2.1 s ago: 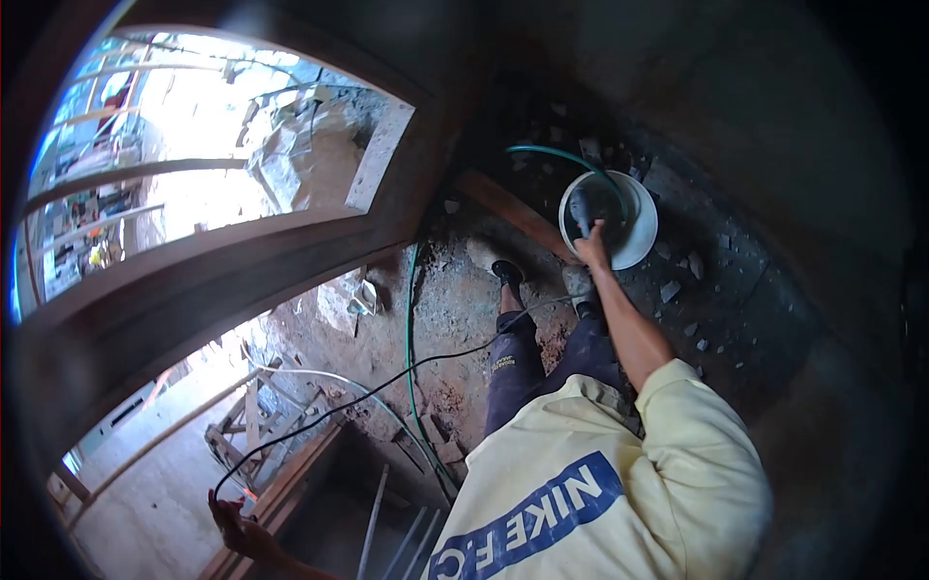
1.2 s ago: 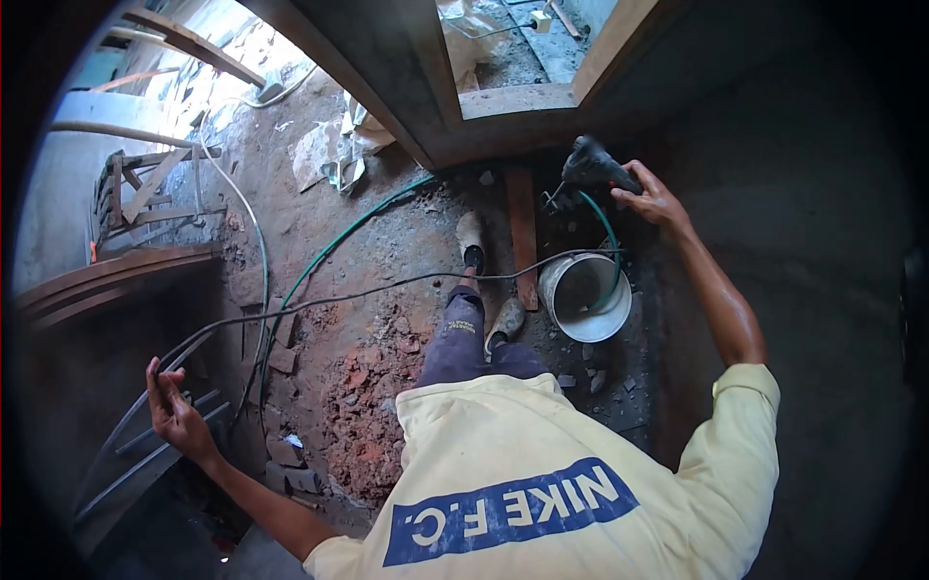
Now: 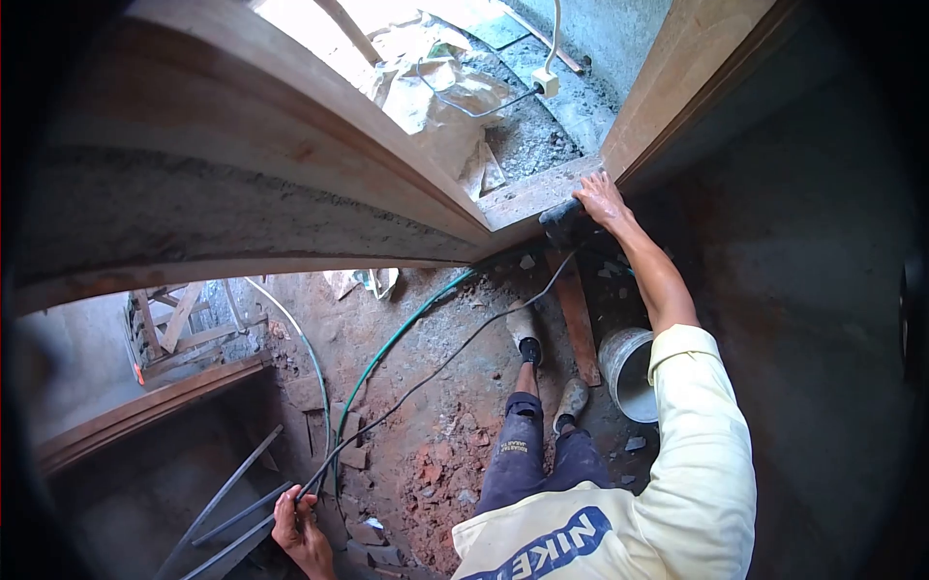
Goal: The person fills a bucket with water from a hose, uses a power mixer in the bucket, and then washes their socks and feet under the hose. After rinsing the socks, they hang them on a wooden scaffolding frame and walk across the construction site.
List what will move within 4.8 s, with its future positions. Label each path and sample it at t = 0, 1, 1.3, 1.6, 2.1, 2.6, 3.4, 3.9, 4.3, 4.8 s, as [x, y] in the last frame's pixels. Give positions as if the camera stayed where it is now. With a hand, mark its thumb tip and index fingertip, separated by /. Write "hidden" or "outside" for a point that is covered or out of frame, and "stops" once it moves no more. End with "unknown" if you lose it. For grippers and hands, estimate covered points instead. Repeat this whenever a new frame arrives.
dark electric power mixer: [563, 220] [575, 216] [576, 217] stops
black power cord: [433, 374] [472, 355] [483, 362] [487, 350] [564, 200] [527, 160] [523, 194] [520, 211] stops
left hand: [303, 501]/[299, 488] [385, 467]/[380, 454] [385, 460]/[387, 448] [387, 473]/[381, 458] [585, 170]/[612, 140] [536, 98]/[529, 100] [550, 175]/[544, 159] [450, 467]/[447, 465] [461, 465]/[453, 456] [470, 465]/[464, 454]
right hand: [584, 205]/[576, 194] [597, 195]/[595, 188] [600, 201]/[596, 184] [640, 230]/[657, 215] [662, 383]/[678, 370] [659, 426]/[674, 417] [652, 448]/[666, 443] [657, 444]/[662, 437] [677, 471]/[684, 472] [670, 473]/[676, 466]

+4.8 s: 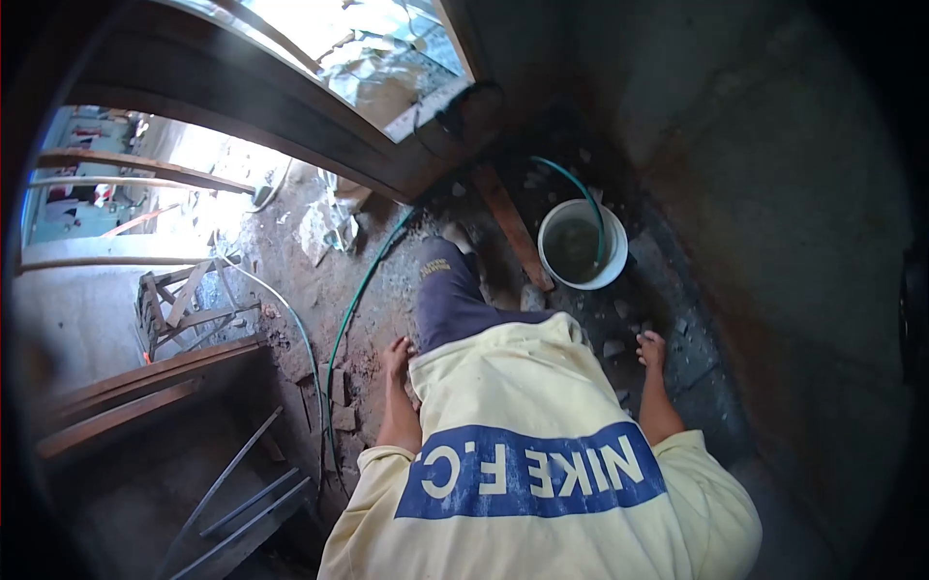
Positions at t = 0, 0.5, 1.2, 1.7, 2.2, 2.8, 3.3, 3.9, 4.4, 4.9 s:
dark sock: hidden hidden hidden hidden [428, 306] [413, 312] [188, 355] [264, 340] [335, 327] [372, 361]
left hand: [407, 337]/[404, 333] [411, 320]/[408, 318] [461, 327]/[460, 339] [464, 338]/[460, 342] [429, 332]/[424, 324] [365, 295]/[368, 294] [197, 342]/[199, 343] [422, 463]/[416, 464] [320, 344]/[322, 346] [350, 357]/[353, 361]
right hand: [636, 335]/[644, 331] [645, 281]/[648, 277] [813, 114]/[809, 107] [792, 225]/[794, 220] [797, 278]/[800, 275] [804, 259]/[809, 247] [799, 272]/[805, 264] [685, 343]/[691, 340] [608, 273]/[612, 264] [613, 355]/[621, 350]

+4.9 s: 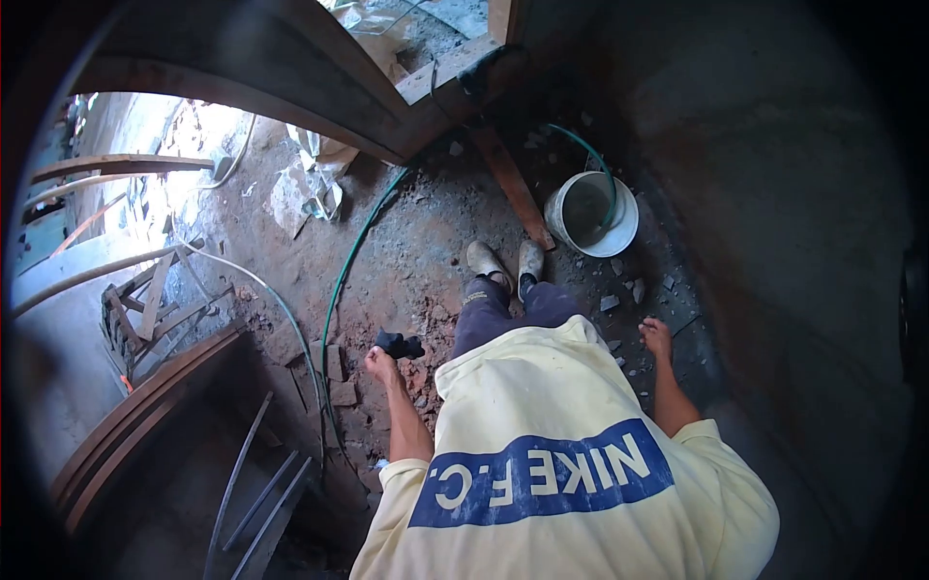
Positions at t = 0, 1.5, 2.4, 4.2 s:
dark sock: [398, 345] [473, 219] hidden [359, 206]
dark sock: hidden [473, 183] [475, 179] [398, 212]
left hand: [374, 346]/[375, 348] [481, 217]/[477, 216] [476, 209]/[472, 199] [349, 201]/[354, 200]
right hand: [639, 326]/[643, 320] [499, 208]/[496, 199] [502, 203]/[496, 192] [463, 213]/[460, 210]

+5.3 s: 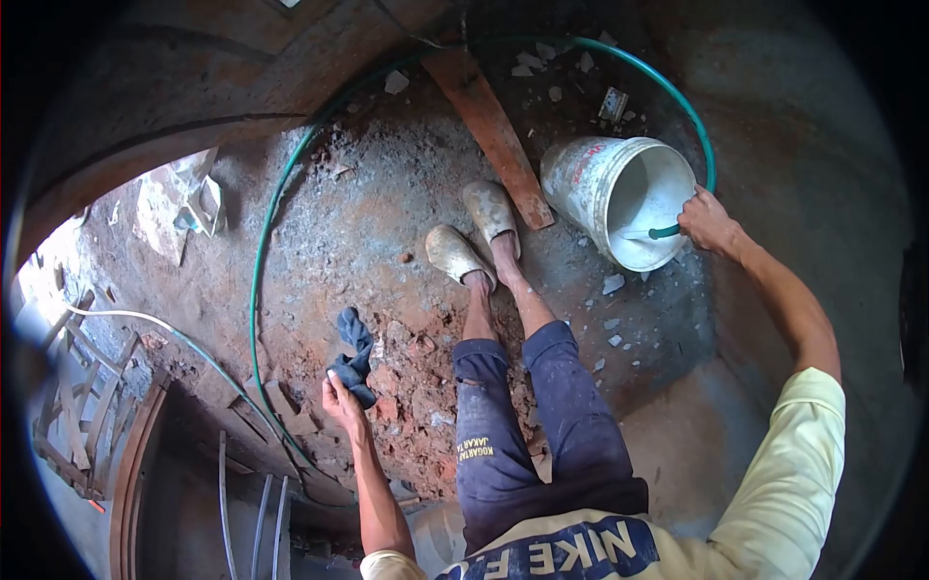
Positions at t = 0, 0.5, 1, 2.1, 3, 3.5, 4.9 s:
dark sock: [350, 381] [388, 404] [430, 424] [481, 434] [446, 430] [427, 404] [427, 382]
dark sock: [353, 336] [403, 381] [436, 403] [486, 420] [442, 413] [416, 387] hidden
green water hose: [705, 145] [750, 143] [696, 192] [650, 222] [653, 196] [649, 187] [648, 175]
left hand: [329, 373]/[344, 377] [364, 404]/[378, 403] [411, 437]/[421, 429] [467, 454]/[475, 447] [427, 448]/[437, 440] [432, 413]/[419, 418] [512, 274]/[484, 277]
right hand: [691, 227]/[695, 229] [730, 234]/[728, 234] [638, 312]/[640, 303] [574, 318]/[572, 306] [622, 319]/[621, 312] [615, 313]/[614, 304] [611, 296]/[605, 286]

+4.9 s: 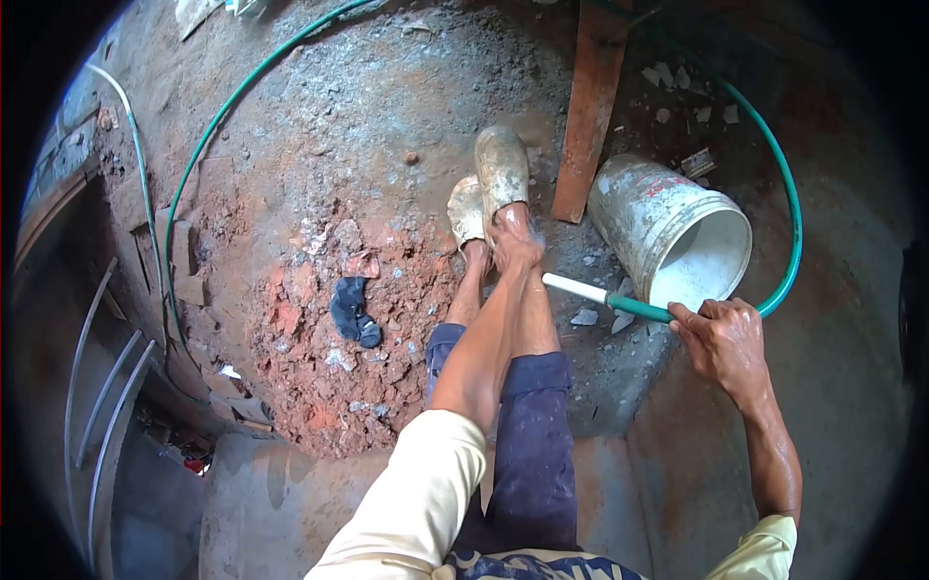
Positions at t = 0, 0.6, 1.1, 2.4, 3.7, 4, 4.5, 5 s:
dark sock: [350, 312] [350, 312] [350, 312] [350, 312] [345, 354] [355, 356] [385, 353] [437, 232]
dark sock: hidden hidden hidden hidden [373, 366] [405, 353] [436, 365] [464, 271]
green water hose: [797, 232] [776, 220] [748, 200] [699, 229] [863, 211] [782, 222] [756, 219] [755, 205]
left hand: [529, 242]/[493, 228] [531, 270]/[515, 233] [525, 228]/[537, 200] [465, 267]/[464, 263] [352, 373]/[340, 370] [370, 374]/[359, 373] [397, 381]/[379, 366] [416, 257]/[425, 249]
right hand: [683, 327]/[681, 312] [654, 303]/[654, 287] [654, 265]/[653, 248] [583, 323]/[582, 309] [813, 304]/[810, 292] [718, 283]/[719, 279] [674, 241]/[667, 245] [654, 243]/[660, 235]

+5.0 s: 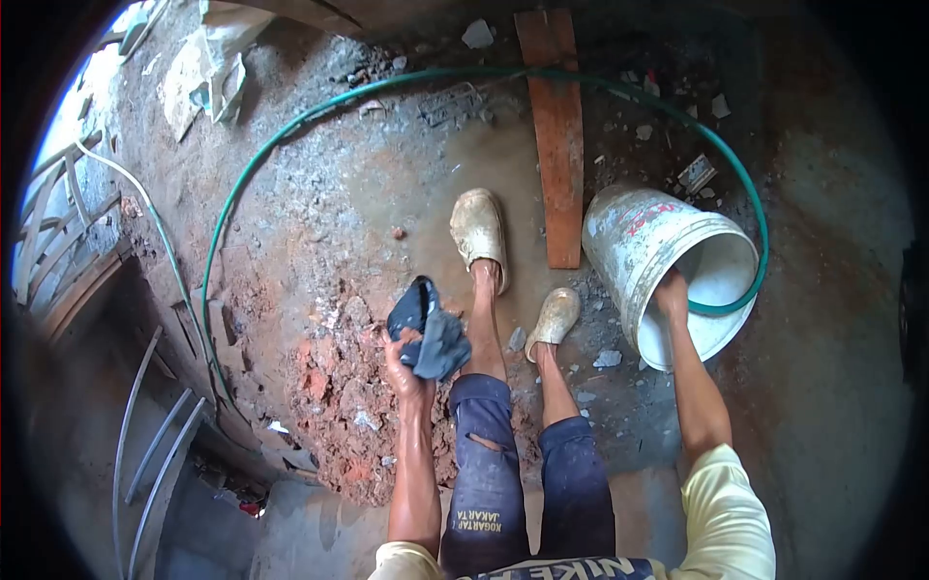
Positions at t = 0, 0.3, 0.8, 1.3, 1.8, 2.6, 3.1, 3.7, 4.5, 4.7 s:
dark sock: [412, 312] [430, 288] [361, 329] [360, 359] [358, 395] [374, 403] [346, 336] [530, 275] [510, 377] [519, 379]
dark sock: [441, 345] [459, 321] [380, 348] [381, 376] [383, 412] [400, 419] [379, 366] [603, 358] [638, 418] [637, 433]
left hand: [394, 338]/[403, 329] [405, 309]/[416, 312] [338, 343]/[351, 351] [342, 369]/[353, 374] [341, 412]/[353, 418] [358, 421]/[371, 424] [329, 371]/[351, 363] [553, 323]/[535, 279] [477, 358]/[507, 349] [532, 376]/[515, 365]
right hand: [653, 277]/[660, 266] [733, 253]/[746, 246] [634, 39]/[664, 47] [623, 28]/[663, 67] unknown

